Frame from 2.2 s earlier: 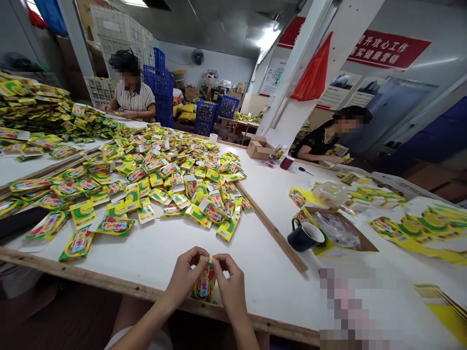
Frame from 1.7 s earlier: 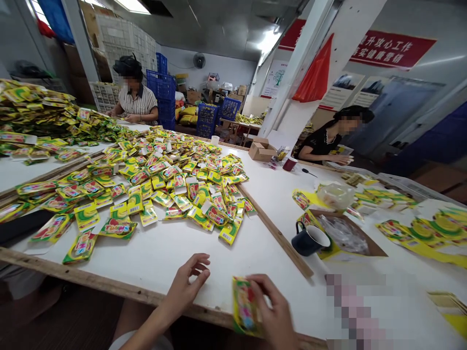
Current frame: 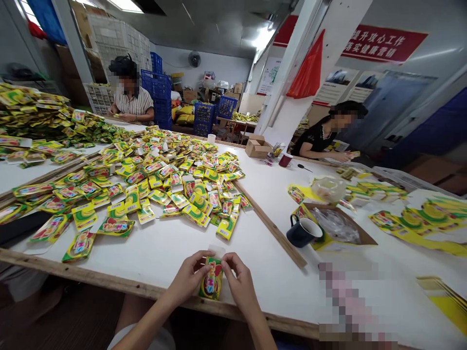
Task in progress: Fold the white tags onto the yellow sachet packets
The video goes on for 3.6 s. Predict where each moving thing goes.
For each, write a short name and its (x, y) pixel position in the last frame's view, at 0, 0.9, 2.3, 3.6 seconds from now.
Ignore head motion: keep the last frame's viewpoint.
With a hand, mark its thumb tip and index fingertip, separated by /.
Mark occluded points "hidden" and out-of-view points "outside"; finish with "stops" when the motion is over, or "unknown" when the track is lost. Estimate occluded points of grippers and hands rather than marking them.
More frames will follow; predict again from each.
yellow sachet packet: (226, 227) (226, 227) (230, 227) (211, 280)
left hand: (213, 265)/(216, 254) (215, 257)/(216, 258) (236, 238)/(230, 224) (217, 259)/(217, 261)
right hand: (222, 261)/(222, 266) (220, 256)/(218, 260) (267, 297)/(266, 288) (221, 260)/(218, 263)

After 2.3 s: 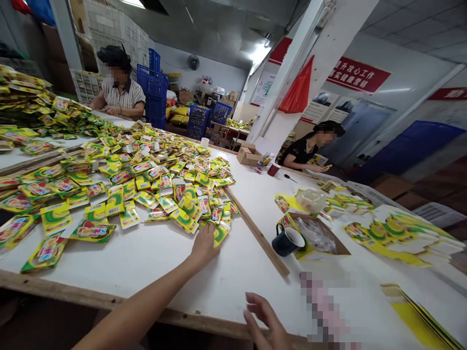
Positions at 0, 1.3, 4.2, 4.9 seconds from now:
yellow sachet packet: (219, 234) (197, 292) hidden hidden
left hand: (224, 246)/(218, 231) (204, 269)/(204, 271) (163, 209)/(161, 201) (161, 170)/(153, 160)
right hand: (252, 309)/(251, 298) (208, 270)/(205, 273) (230, 272)/(228, 266) (215, 194)/(219, 193)

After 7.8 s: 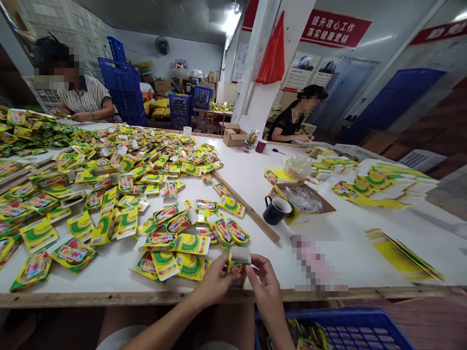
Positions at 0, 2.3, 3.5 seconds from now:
yellow sachet packet: (192, 243) (199, 232) (228, 272)
left hand: (240, 273)/(242, 255) (194, 244)/(202, 234) (225, 260)/(226, 254)

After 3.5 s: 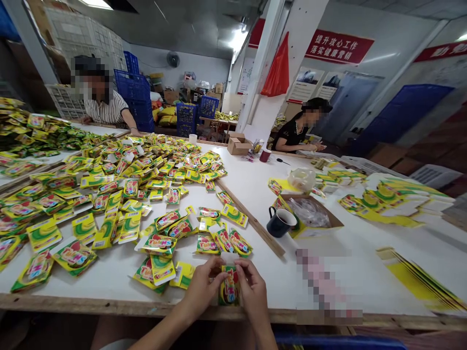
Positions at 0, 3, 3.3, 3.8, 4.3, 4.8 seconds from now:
yellow sachet packet: (183, 275) (183, 275) (208, 276) (205, 280) stops
left hand: (226, 272)/(228, 265) (207, 322)/(212, 299) (203, 292)/(208, 273) (201, 285)/(202, 263) (198, 285)/(206, 266) (203, 265)/(209, 259)

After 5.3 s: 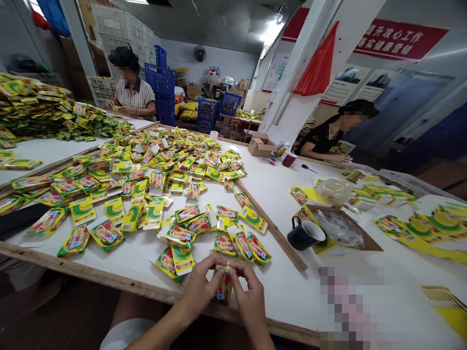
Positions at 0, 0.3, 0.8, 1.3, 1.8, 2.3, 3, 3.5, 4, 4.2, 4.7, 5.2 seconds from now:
yellow sachet packet: (223, 285) (223, 283) (266, 310) hidden hidden hidden hidden hidden hidden hidden hidden hidden
yellow sachet packet: (179, 235) (179, 235) (179, 235) (177, 235) (222, 283) (224, 283) (224, 283) (235, 290) hidden hidden hidden hidden
yellow sachet packet: (182, 259) (182, 259) (182, 259) (182, 259) (182, 259) (182, 259) (182, 259) (182, 259) (186, 251) (214, 273) (216, 283) (217, 279)
left hand: (225, 267)/(228, 266) (225, 264)/(227, 266) (208, 270)/(211, 250) (181, 237)/(183, 240) (219, 269)/(220, 259) (219, 267)/(225, 260) (225, 262)/(228, 264) (210, 283)/(222, 266) (183, 250)/(189, 244) (209, 252)/(208, 242) (217, 268)/(218, 262) (218, 264)/(219, 251)
right hand: (231, 269)/(229, 265) (231, 265)/(229, 266) (279, 303)/(276, 297) (266, 305)/(262, 296) (233, 283)/(235, 267) (234, 269)/(233, 260) (233, 265)/(230, 265) (253, 283)/(247, 280) (266, 307)/(264, 297) (234, 283)/(237, 270) (229, 273)/(230, 262) (229, 265)/(227, 259)

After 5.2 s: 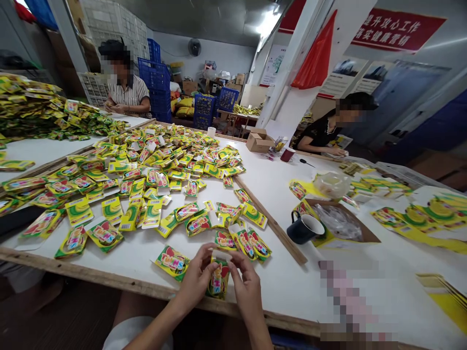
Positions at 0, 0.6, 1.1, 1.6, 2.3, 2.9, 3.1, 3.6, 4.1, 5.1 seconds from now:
yellow sachet packet: (217, 277) (217, 277) (245, 292) hidden hidden hidden hidden hidden hidden hidden
yellow sachet packet: (172, 262) (172, 262) (172, 262) (183, 269) (200, 277) (197, 276) (198, 276) (226, 285) hidden hidden
yellow sachet packet: (198, 225) (198, 225) (198, 225) (198, 225) (198, 225) (198, 225) (198, 225) (198, 225) (201, 234) (199, 272)
left hand: (218, 261)/(219, 249) (220, 257)/(224, 255) (198, 265)/(201, 251) (180, 257)/(181, 258) (200, 258)/(201, 249) (202, 258)/(203, 255) (203, 252)/(203, 253) (199, 255)/(203, 246) (197, 243)/(203, 224) (196, 264)/(199, 247)
right hand: (230, 262)/(227, 256) (226, 258)/(223, 258) (259, 282)/(255, 276) (255, 290)/(253, 285) (213, 258)/(212, 254) (209, 259)/(207, 258) (210, 253)/(207, 254) (244, 280)/(238, 275) (254, 300)/(250, 289) (209, 259)/(204, 262)

